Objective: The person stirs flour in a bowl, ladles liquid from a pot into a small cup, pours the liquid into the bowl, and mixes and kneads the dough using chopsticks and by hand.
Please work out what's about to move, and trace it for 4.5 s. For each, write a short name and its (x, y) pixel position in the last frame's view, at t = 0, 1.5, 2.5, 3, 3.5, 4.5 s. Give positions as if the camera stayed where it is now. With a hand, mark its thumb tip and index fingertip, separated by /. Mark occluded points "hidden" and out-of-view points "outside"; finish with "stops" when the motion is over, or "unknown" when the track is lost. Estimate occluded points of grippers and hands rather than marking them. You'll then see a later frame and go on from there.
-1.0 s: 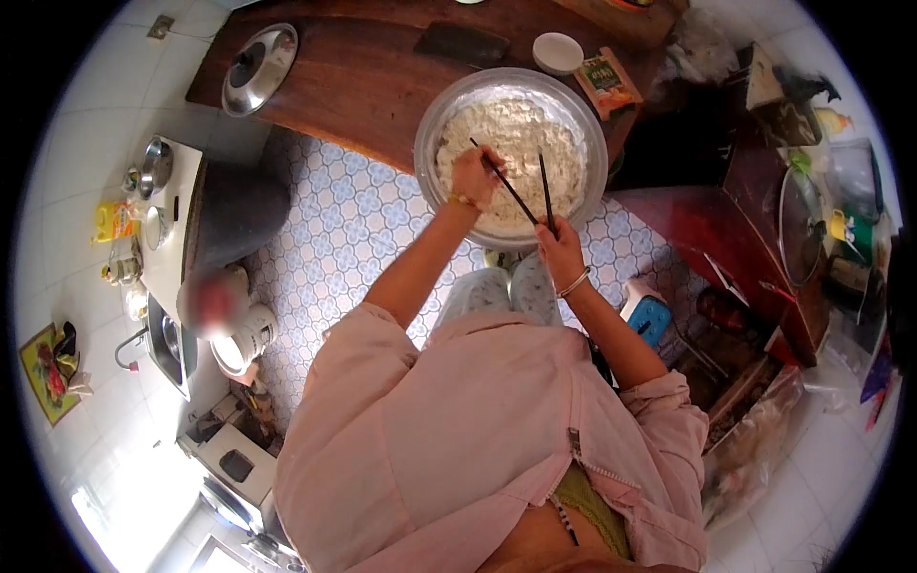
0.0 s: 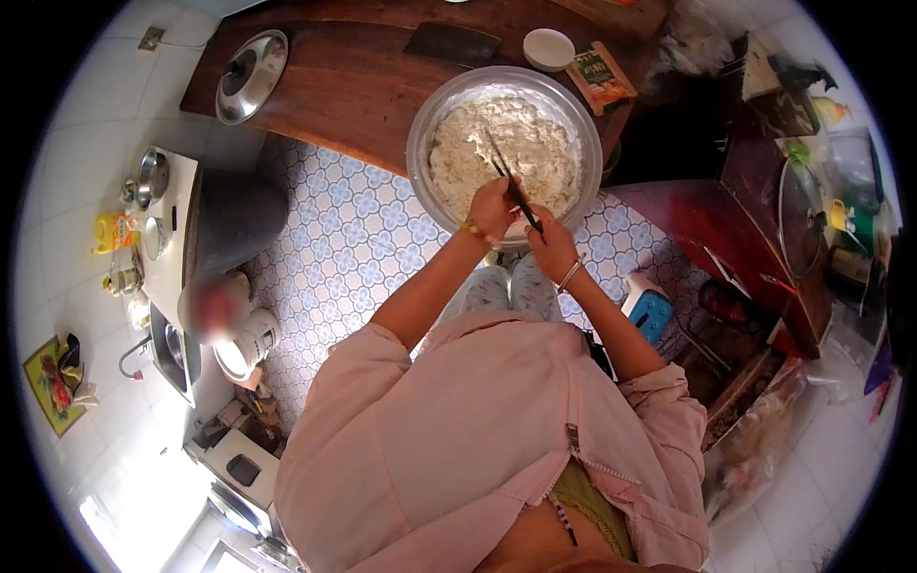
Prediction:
pair of black chopsticks: (516, 189) (527, 195) (527, 193) (525, 179) (524, 178) (587, 181)
left hand: (504, 177)/(517, 178) (482, 157)/(489, 157) (480, 159)/(486, 163) (491, 166)/(500, 169) (498, 170)/(508, 175) (440, 138)/(450, 138)
right hand: (528, 228)/(529, 206) (539, 238)/(538, 235) (538, 229)/(543, 231) (541, 220)/(547, 221) (544, 215)/(550, 216) (606, 228)/(609, 228)

